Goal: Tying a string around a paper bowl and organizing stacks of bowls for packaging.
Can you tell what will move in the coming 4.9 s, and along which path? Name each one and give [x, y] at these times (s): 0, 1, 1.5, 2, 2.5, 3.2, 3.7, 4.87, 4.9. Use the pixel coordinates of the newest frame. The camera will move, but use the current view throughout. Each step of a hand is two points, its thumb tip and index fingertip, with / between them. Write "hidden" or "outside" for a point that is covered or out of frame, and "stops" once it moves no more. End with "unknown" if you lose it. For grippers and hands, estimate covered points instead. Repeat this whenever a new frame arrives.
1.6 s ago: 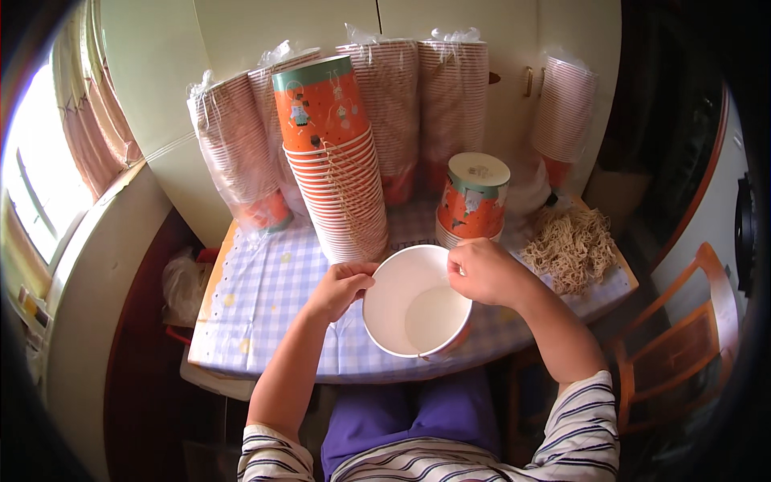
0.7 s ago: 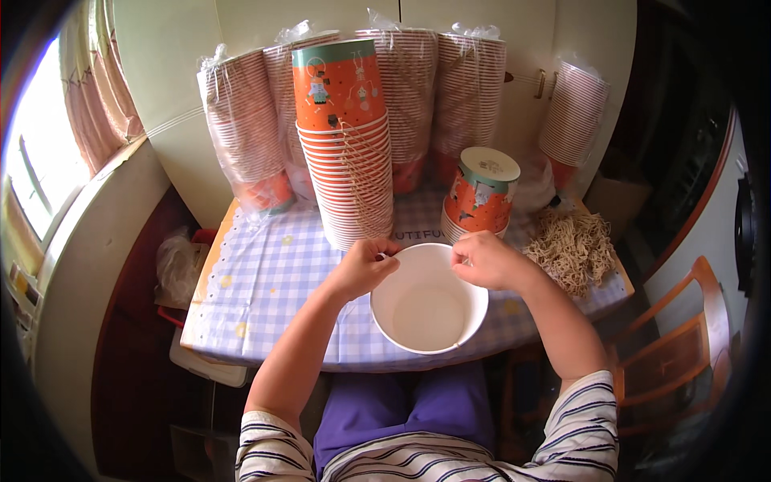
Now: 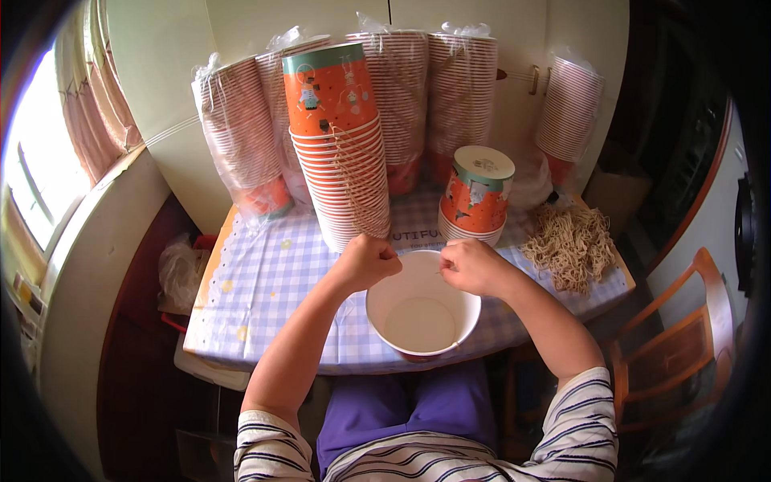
orange paper bowl: [423, 304] [423, 308] [436, 303] [435, 305] [435, 303] [393, 284] [391, 286] [399, 283] [399, 283]
piece of twine: hidden hidden [402, 261] [395, 273] [390, 273] [405, 312] [403, 305] [378, 325] [378, 325]
left hand: [395, 264]/[392, 264] [399, 272]/[381, 265] [371, 272]/[380, 276] [381, 278]/[384, 277] [384, 277]/[383, 280] [364, 344]/[365, 344] [356, 318]/[363, 325] [373, 339]/[375, 333] [373, 340]/[374, 333]
right hand: [448, 272]/[448, 268] [442, 272]/[443, 271] [413, 264]/[414, 263] [404, 271]/[406, 272] [394, 278]/[396, 273] [438, 315]/[420, 306] [422, 290]/[417, 284] [393, 334]/[392, 327] [394, 334]/[394, 328]

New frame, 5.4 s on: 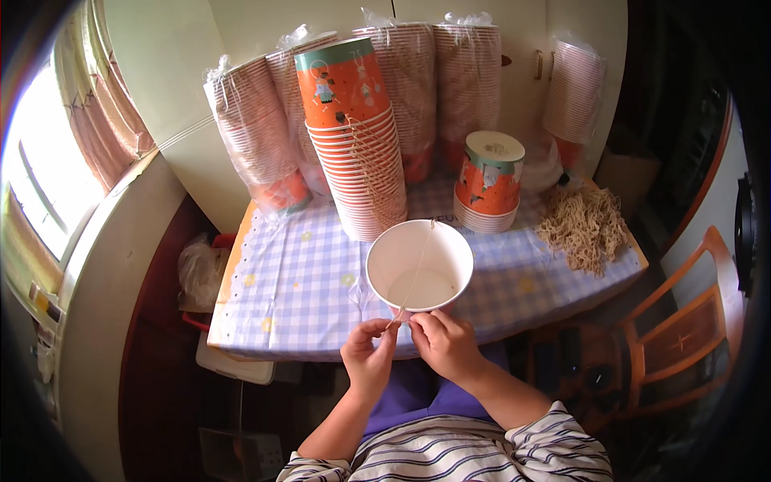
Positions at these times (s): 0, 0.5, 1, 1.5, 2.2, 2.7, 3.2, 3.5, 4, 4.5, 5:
orange paper bowl: [419, 266] [387, 261] [398, 261] stops
piece of twine: [402, 308] [389, 281] [392, 280] [397, 281] [391, 282] [387, 286] stops
right hand: [412, 326]/[416, 320] [406, 320]/[394, 315] [408, 314]/[399, 311] [405, 314]/[396, 309] [408, 312]/[399, 313] [407, 312]/[401, 313] [407, 307]/[402, 310] [407, 308]/[402, 311] [408, 306]/[403, 307] [401, 314]/[397, 318] [403, 311]/[400, 314]

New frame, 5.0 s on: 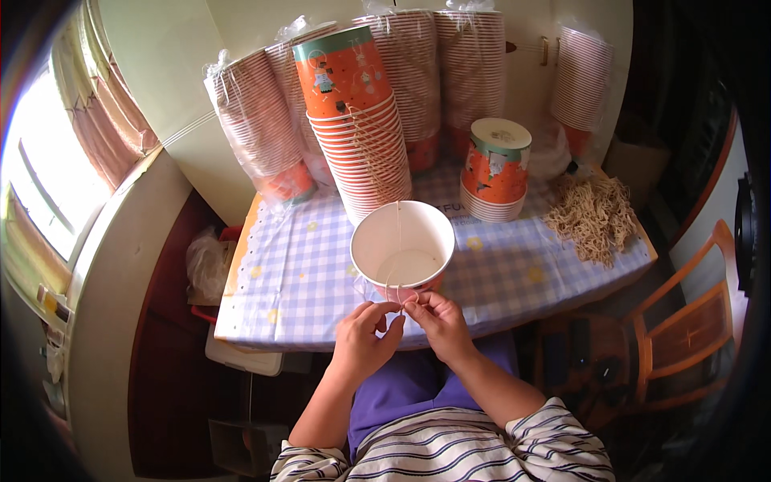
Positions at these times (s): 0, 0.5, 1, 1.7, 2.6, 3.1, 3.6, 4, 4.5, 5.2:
orange paper bowl: [402, 249] [403, 250] [403, 249] [399, 249] [378, 254] [384, 264] [382, 261] [388, 256] stops
piece of twine: [390, 277] [390, 273] [389, 274] [393, 271] [383, 253] [425, 221] [427, 293] [420, 296] stops
left hand: [398, 318]/[396, 307] [398, 319]/[395, 315] [396, 322]/[395, 317] [397, 332]/[399, 330] [399, 317]/[413, 300] [381, 316]/[389, 307] [377, 311]/[386, 304] [404, 306]/[404, 293] [410, 297]/[410, 292] [417, 302]/[424, 270]
right hand: [409, 302]/[405, 304] [407, 302]/[405, 305] [405, 312]/[402, 312] [413, 291]/[409, 291] [409, 272]/[396, 265] [444, 225]/[446, 223] [442, 313]/[439, 306] [419, 315]/[419, 311] [418, 305]/[420, 301] [417, 305]/[414, 301]

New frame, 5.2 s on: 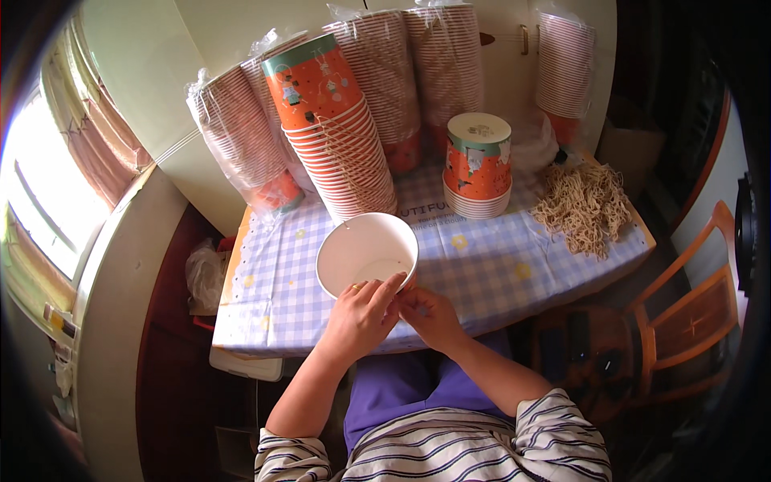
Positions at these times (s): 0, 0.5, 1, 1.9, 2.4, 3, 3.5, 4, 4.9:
orange paper bowl: [367, 257] [366, 256] [367, 256] [369, 256] [371, 256] [371, 256] [355, 272] [348, 268] [346, 254]
piece of twine: [401, 295] [397, 297] [396, 298] [396, 300] [399, 300] [397, 299] [396, 276] [396, 256] [385, 272]
left hand: [396, 305]/[400, 273] [391, 302]/[395, 276] [391, 302]/[396, 274] [389, 302]/[395, 275] [392, 303]/[398, 279] [391, 304]/[397, 284] [306, 297]/[317, 284] [385, 298]/[385, 276] [372, 295]/[369, 280]
right hand: [399, 307]/[397, 303] [400, 310]/[400, 305] [398, 308]/[396, 305] [397, 306]/[396, 305] [396, 310]/[395, 307] [398, 309]/[395, 304] [427, 277]/[429, 272] [400, 261]/[397, 258] [388, 273]/[388, 273]

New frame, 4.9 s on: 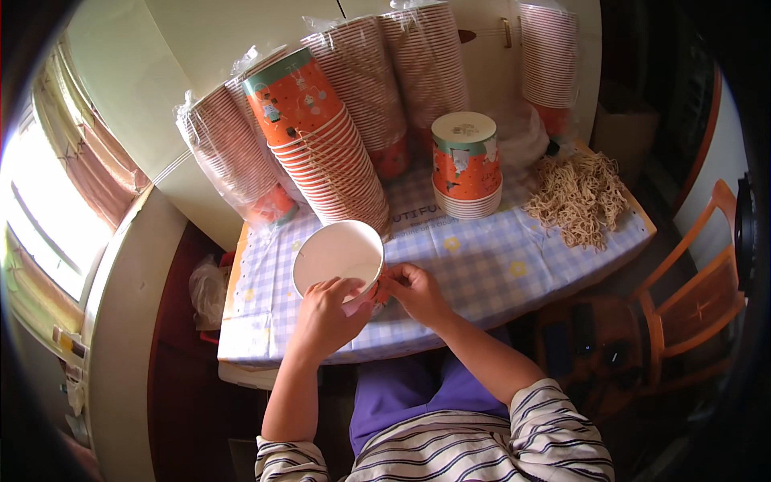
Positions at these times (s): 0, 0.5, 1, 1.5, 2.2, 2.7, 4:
orange paper bowl: [339, 264] [340, 264] [341, 262] [345, 272] [355, 270] [360, 260] [359, 254]
left hand: [365, 303]/[361, 288] [384, 270]/[384, 260] [390, 270]/[386, 254] [341, 261]/[335, 252] [307, 293]/[314, 281] [356, 299]/[362, 286] [362, 301]/[364, 289]
right hand: [382, 281]/[383, 280] [385, 282]/[387, 278] [389, 280]/[389, 276] [402, 270]/[404, 264] [415, 267]/[403, 260] [396, 307]/[396, 299] [377, 305]/[380, 304]

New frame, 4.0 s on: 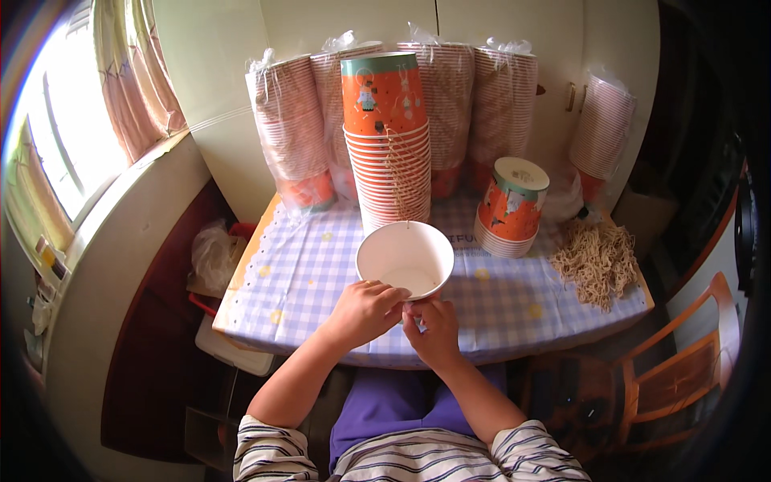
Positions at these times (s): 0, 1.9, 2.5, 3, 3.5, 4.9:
orange paper bowl: [405, 261] [466, 45] [383, 54] [382, 61] [385, 87] [382, 89]
piece of twine: [410, 305] hidden [390, 77] [390, 77] [390, 77] hidden
left hand: [398, 307]/[405, 296] [399, 263]/[398, 252] [400, 274]/[401, 265] [400, 275]/[401, 267] stops
right hand: [406, 314]/[411, 314] [565, 77]/[564, 64] [440, 30]/[429, 25] [428, 26]/[426, 29] [419, 47]/[418, 51] [462, 131]/[459, 111]

